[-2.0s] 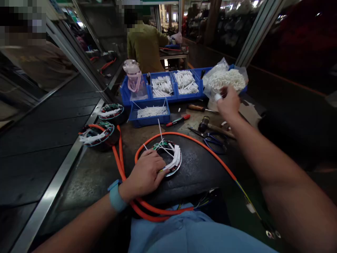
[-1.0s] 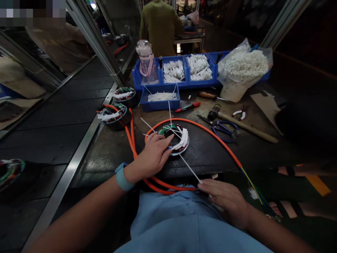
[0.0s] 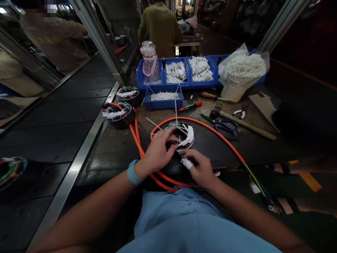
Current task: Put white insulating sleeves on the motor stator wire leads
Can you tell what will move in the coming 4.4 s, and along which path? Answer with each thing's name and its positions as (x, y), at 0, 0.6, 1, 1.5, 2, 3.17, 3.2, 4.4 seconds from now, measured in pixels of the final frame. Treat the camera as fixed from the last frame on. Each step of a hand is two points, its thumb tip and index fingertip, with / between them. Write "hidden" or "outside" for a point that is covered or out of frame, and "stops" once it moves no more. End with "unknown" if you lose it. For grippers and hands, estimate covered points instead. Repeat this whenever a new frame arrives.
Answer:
motor stator with orange cable: (180, 136) (180, 136) (180, 135) (178, 134) (177, 134) (176, 141) (176, 141) (173, 142)
blue-handled cutters: (223, 125) (223, 125) (223, 125) (223, 125) (223, 125) (232, 127) (233, 127) (201, 140)
left hand: (177, 145)/(182, 130) (176, 148)/(185, 144) (176, 147)/(185, 144) (178, 146)/(180, 145) (177, 146)/(177, 146) (175, 156)/(175, 141) (175, 156)/(175, 141) (188, 123)/(191, 121)
right hand: (186, 160)/(183, 158) (184, 159)/(186, 153) (181, 149)/(182, 150) (183, 136)/(185, 138) (180, 138)/(182, 142) (234, 132)/(228, 116) (235, 132)/(230, 116) (202, 140)/(198, 136)

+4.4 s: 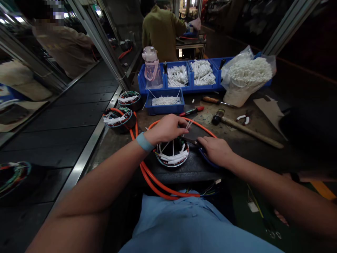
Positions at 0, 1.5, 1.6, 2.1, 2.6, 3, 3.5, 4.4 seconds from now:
blue-handled cutters: (201, 148) (187, 143) (187, 143) (201, 149) (191, 150) (188, 151) (229, 114) (225, 109)
bunch of white cable tie offcuts: (188, 126) (156, 132) (154, 131) (159, 152) (151, 147) (148, 150) (150, 86) hidden
left hand: (188, 132)/(190, 129) (158, 140)/(162, 140) (159, 136)/(161, 138) (166, 155)/(173, 145) (160, 145)/(160, 152) (154, 148)/(153, 155) (155, 87)/(153, 87) (169, 157)/(173, 160)
right hand: (202, 148)/(199, 143) (186, 137)/(184, 137) (184, 138)/(183, 138) (212, 147)/(205, 146) (202, 148)/(199, 147) (196, 149)/(194, 148) (231, 114)/(229, 107) (255, 138)/(240, 140)

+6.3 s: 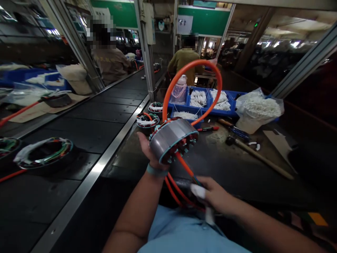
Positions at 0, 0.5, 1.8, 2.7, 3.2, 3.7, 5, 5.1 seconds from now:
motor stator with orange cable: (174, 141) (184, 146) (189, 140) (191, 141) stops
motor stator with orange cable: (147, 123) (147, 123) (154, 133) (168, 149) (170, 150) (156, 141) (156, 138) (156, 138)
red and green marker pen: (209, 129) (209, 129) (209, 129) (209, 129) (209, 129) (209, 129) (189, 150) (183, 147)
left hand: (136, 131)/(162, 128) (152, 134)/(170, 146) (132, 123)/(148, 134) (152, 132)/(158, 132) (147, 131)/(156, 139) (152, 142)/(153, 141) (182, 167)/(178, 169) (175, 166)/(172, 175)

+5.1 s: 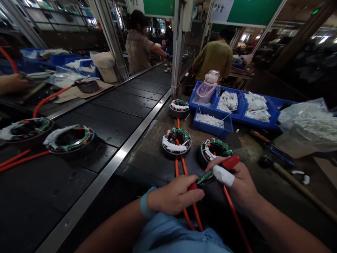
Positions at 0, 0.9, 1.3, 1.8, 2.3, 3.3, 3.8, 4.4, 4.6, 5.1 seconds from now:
motor stator with orange cable: (216, 154) (216, 154) (216, 154) (216, 154) (216, 154) (216, 154) (216, 154) (215, 154) (215, 155) (161, 128)
motor stator with orange cable: (176, 143) (176, 143) (176, 143) (176, 143) (176, 143) (176, 143) (176, 143) (178, 140) (164, 133) (106, 119)
red and green marker pen: (217, 170) (198, 111) (190, 97) (192, 94) (251, 150) (305, 219) (269, 204) (233, 142) (233, 142) hidden
red marker cap: (193, 187) (169, 171) (168, 171) (167, 170) (171, 168) (235, 195) (247, 202) hidden hidden hidden
left hand: (205, 195)/(196, 199) (177, 172)/(176, 174) (176, 172)/(176, 176) (175, 171)/(175, 174) (174, 171)/(178, 172) (238, 204)/(246, 183) (250, 207)/(254, 193) (182, 155)/(177, 145) (166, 135)/(161, 131) (115, 126)/(105, 121)
right hand: (216, 165)/(213, 169) (193, 114)/(191, 111) (186, 98)/(184, 97) (189, 95)/(189, 95) (240, 147)/(239, 145) (308, 219)/(289, 206) (274, 204)/(261, 202) (231, 170)/(228, 152) (216, 169)/(215, 162) (162, 129)/(161, 127)

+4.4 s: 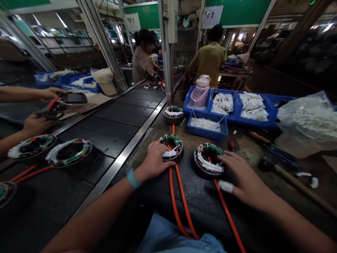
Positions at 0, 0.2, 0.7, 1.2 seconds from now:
motor stator with orange cable: (210, 160) (209, 161) (154, 137) (116, 118)
motor stator with orange cable: (171, 148) (155, 142) (103, 132) (88, 126)
left hand: (174, 164)/(170, 153) (157, 145)/(153, 140) (112, 138)/(103, 133) (135, 122)/(136, 113)
right hand: (226, 176)/(220, 158) (211, 176)/(209, 169) (154, 138)/(154, 136) (143, 114)/(137, 104)

